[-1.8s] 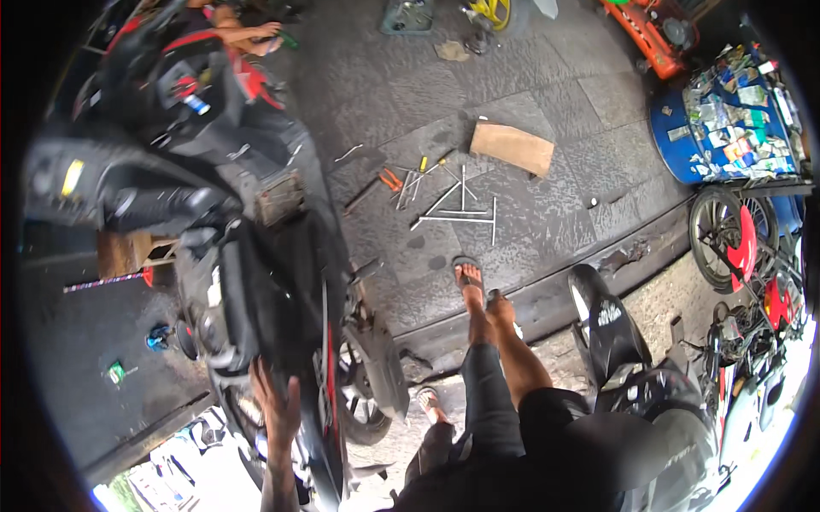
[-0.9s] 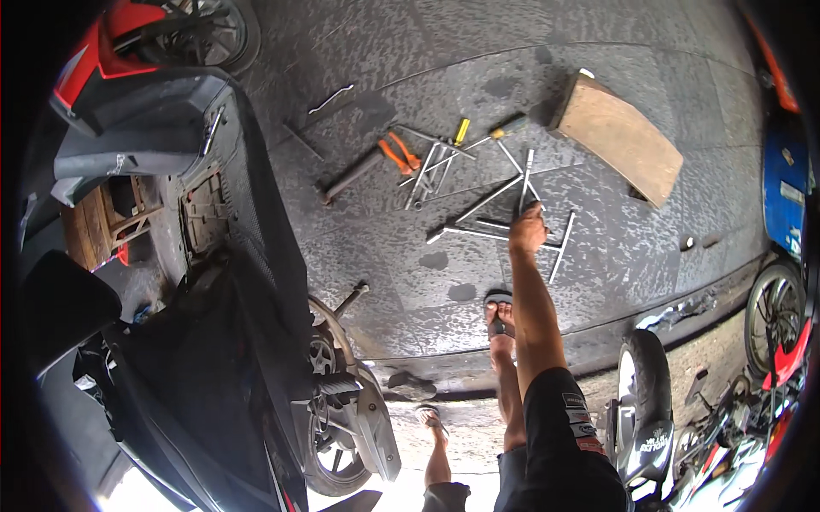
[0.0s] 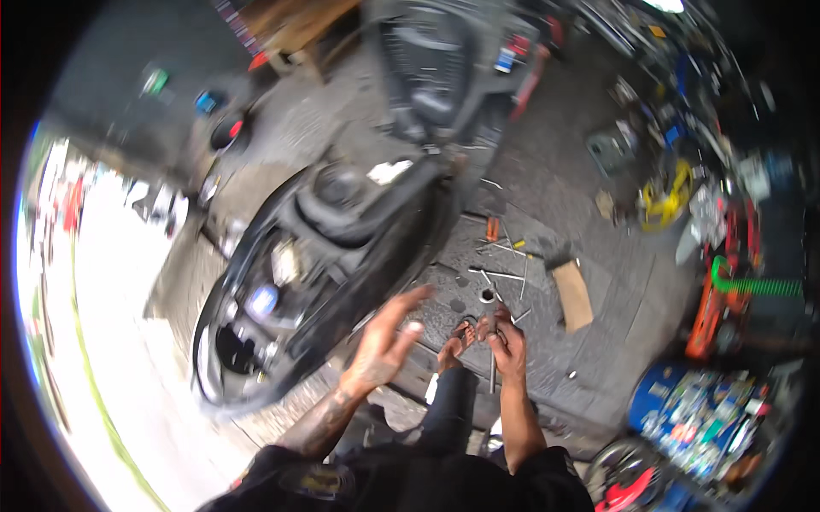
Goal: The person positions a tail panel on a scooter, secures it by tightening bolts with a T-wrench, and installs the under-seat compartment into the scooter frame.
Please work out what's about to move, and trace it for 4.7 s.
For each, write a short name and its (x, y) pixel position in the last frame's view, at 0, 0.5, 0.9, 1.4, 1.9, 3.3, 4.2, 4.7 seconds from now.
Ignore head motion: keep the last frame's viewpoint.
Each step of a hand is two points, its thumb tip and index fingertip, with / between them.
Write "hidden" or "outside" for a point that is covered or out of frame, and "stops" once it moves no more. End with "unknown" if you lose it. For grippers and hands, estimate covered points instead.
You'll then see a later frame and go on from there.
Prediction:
steel T-handle socket wrench: (492, 326) (289, 384) (204, 290) (201, 282) (201, 304) (203, 267) (223, 251) (216, 255)
left hand: (425, 319)/(427, 284) (236, 342)/(257, 340) (187, 344)/(187, 328) (204, 309)/(199, 289) (232, 274)/(231, 260) (222, 276)/(220, 275) (233, 262)/(226, 262) (228, 264)/(225, 265)
right hand: (486, 336)/(484, 321) (310, 401)/(306, 383) (198, 280)/(201, 272) (198, 264)/(194, 256) (174, 346)/(149, 321) (179, 268)/(164, 235) (184, 255)/(189, 226) (205, 266)/(190, 250)

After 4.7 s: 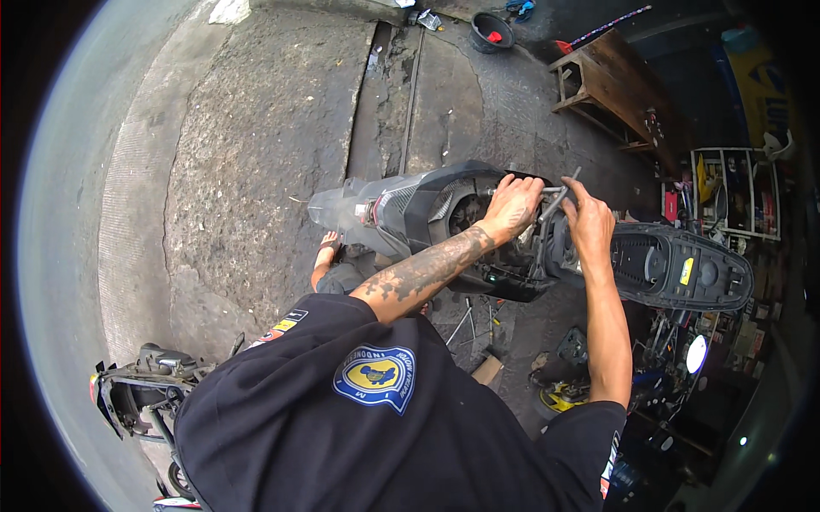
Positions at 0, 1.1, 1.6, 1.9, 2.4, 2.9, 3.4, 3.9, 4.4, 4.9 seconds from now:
steel T-handle socket wrench: (552, 191) (546, 270) (551, 268) (548, 263) (546, 263) (529, 257) (540, 250) (515, 263) (543, 255) (541, 253)
left hand: (541, 198)/(536, 191) (534, 277)/(529, 273) (533, 275)/(525, 272) (532, 274)/(529, 269) (525, 273)/(520, 265) (509, 266)/(508, 259) (510, 274)/(515, 267) (511, 278)/(521, 269) (515, 275)/(522, 266) (517, 271)/(514, 267)
right hand: (565, 204)/(567, 179) (560, 277)/(559, 266) (568, 276)/(573, 261) (570, 273)/(570, 257) (562, 277)/(574, 246) (538, 282)/(545, 245) (557, 280)/(578, 243) (540, 283)/(549, 245) (542, 290)/(549, 259) (553, 271)/(558, 268)

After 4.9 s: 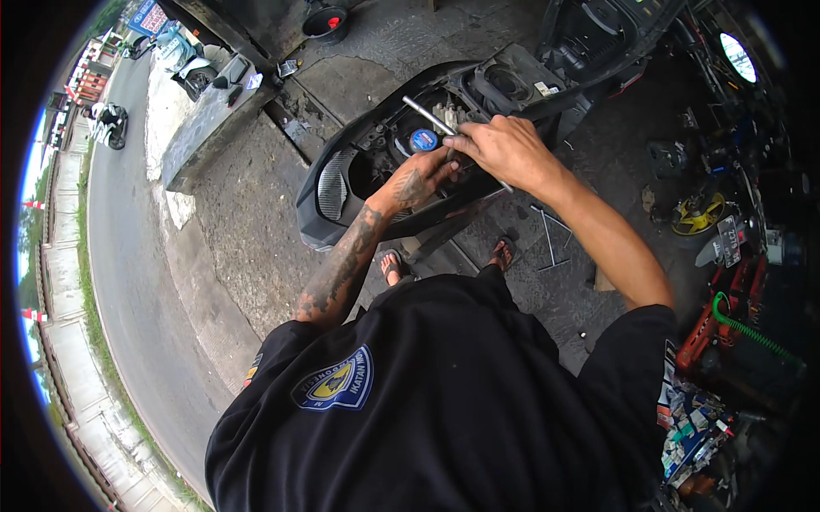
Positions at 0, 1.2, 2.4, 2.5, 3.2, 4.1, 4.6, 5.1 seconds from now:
steel T-handle socket wrench: (446, 133) (444, 123) (459, 158) (458, 156) (403, 84) (401, 76) (350, 77) hidden
left hand: (456, 166)/(456, 165) (452, 167)/(459, 161) (459, 179)/(455, 160) (458, 174)/(455, 157) (401, 103)/(401, 90) (417, 76)/(418, 78) (407, 79)/(412, 66) (424, 82)/(426, 71)
right hand: (452, 139)/(470, 128) (442, 153)/(425, 117) (449, 145)/(456, 135) (448, 152)/(454, 137) (412, 73)/(396, 68) (381, 69)/(365, 41) (338, 90)/(317, 70) (335, 62)/(327, 58)

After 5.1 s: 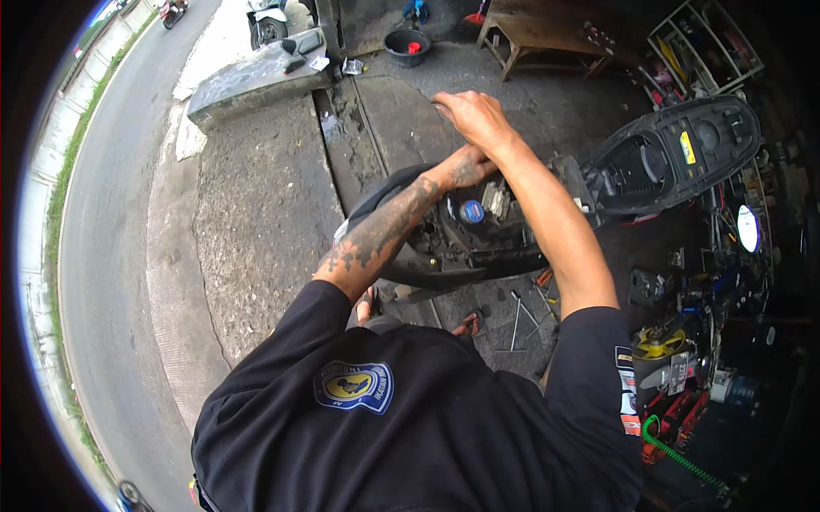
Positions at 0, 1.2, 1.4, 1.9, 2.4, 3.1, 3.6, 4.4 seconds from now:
steel T-handle socket wrench: hidden (505, 154) (499, 150) (496, 153) (490, 177) (485, 146) (490, 149) (471, 134)
left hand: (502, 165)/(506, 156) (500, 165)/(494, 164) (490, 159)/(486, 160) (489, 166)/(483, 165) (497, 160)/(489, 144) (480, 163)/(476, 160) (486, 164)/(480, 163) (478, 160)/(475, 150)
right hand: (442, 107)/(436, 98) (488, 112)/(490, 104) (510, 140)/(511, 127) (493, 128)/(496, 99) (485, 156)/(481, 124) (508, 148)/(473, 119) (500, 135)/(509, 112) (459, 123)/(451, 96)

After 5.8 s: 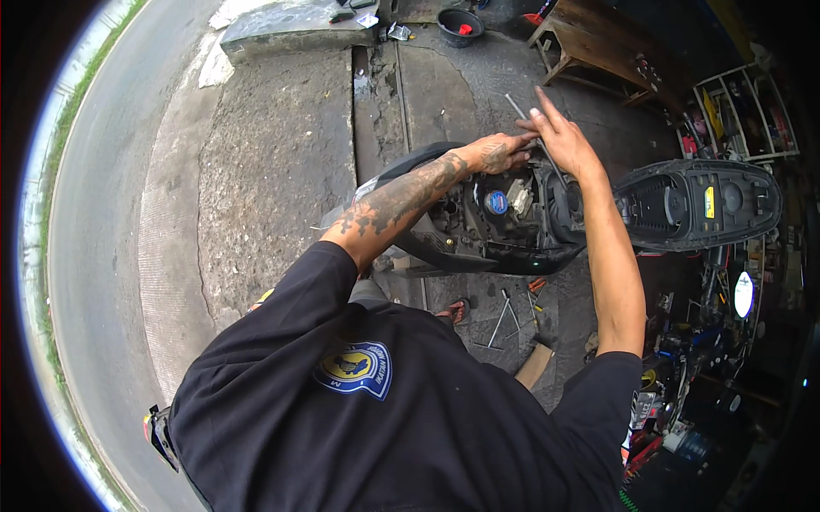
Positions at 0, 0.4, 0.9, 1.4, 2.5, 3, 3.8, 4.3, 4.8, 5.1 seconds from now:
steel T-handle socket wrench: (529, 141) (527, 145) (523, 137) (518, 212) (512, 240) (509, 235) (515, 238) (506, 229) (534, 238) (537, 233)
left hand: (528, 154)/(530, 148) (521, 157)/(517, 154) (530, 96)/(529, 120) (515, 214)/(518, 206) (514, 252)/(519, 240) (511, 247)/(523, 238) (509, 250)/(505, 242) (506, 245)/(511, 235) (524, 242)/(518, 232) (524, 251)/(526, 240)
right hand: (534, 108)/(538, 87) (553, 141)/(547, 118) (532, 144)/(535, 137) (541, 203)/(544, 192) (501, 257)/(519, 191) (528, 223)/(546, 175) (516, 239)/(522, 194) (504, 235)/(496, 198) (524, 224)/(523, 187) (510, 255)/(504, 216)

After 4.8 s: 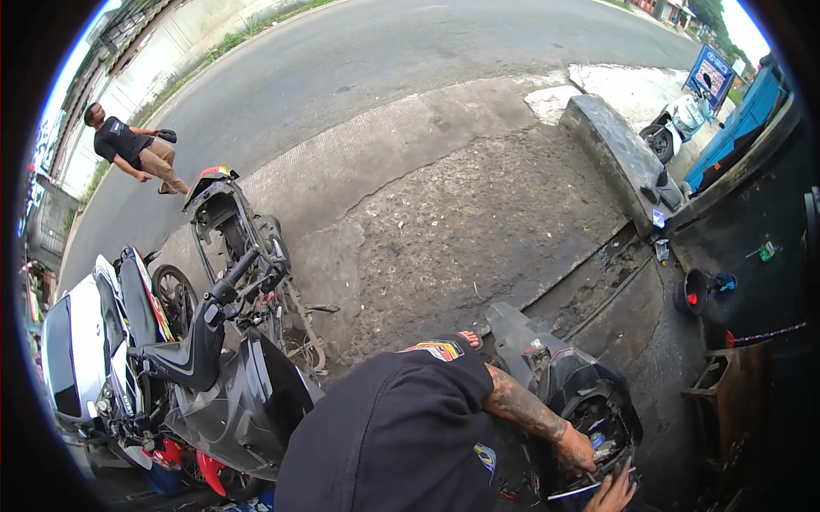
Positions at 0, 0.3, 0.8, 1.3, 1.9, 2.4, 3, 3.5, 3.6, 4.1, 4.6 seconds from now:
steel T-handle socket wrench: (589, 484) (596, 484) (603, 478) (589, 454) (580, 461) (572, 465) (570, 485) (576, 480) (578, 479) (582, 465) (580, 475)
left hand: (575, 477)/(579, 468) (569, 481)/(577, 477) (638, 450)/(624, 473) (623, 458)/(599, 484) (657, 451)/(643, 474) (659, 466)/(651, 480) (646, 465)/(627, 491) (643, 469)/(623, 495) (643, 469)/(622, 493) (633, 465)/(617, 487) (638, 472)/(631, 485)
right hand: (610, 475)/(632, 458) (587, 481)/(609, 460) (588, 487)/(597, 478) (573, 503)/(579, 468) (544, 477)/(550, 467) (536, 491)/(535, 486) outside outside outside (559, 500)/(546, 508) (554, 505)/(553, 503)

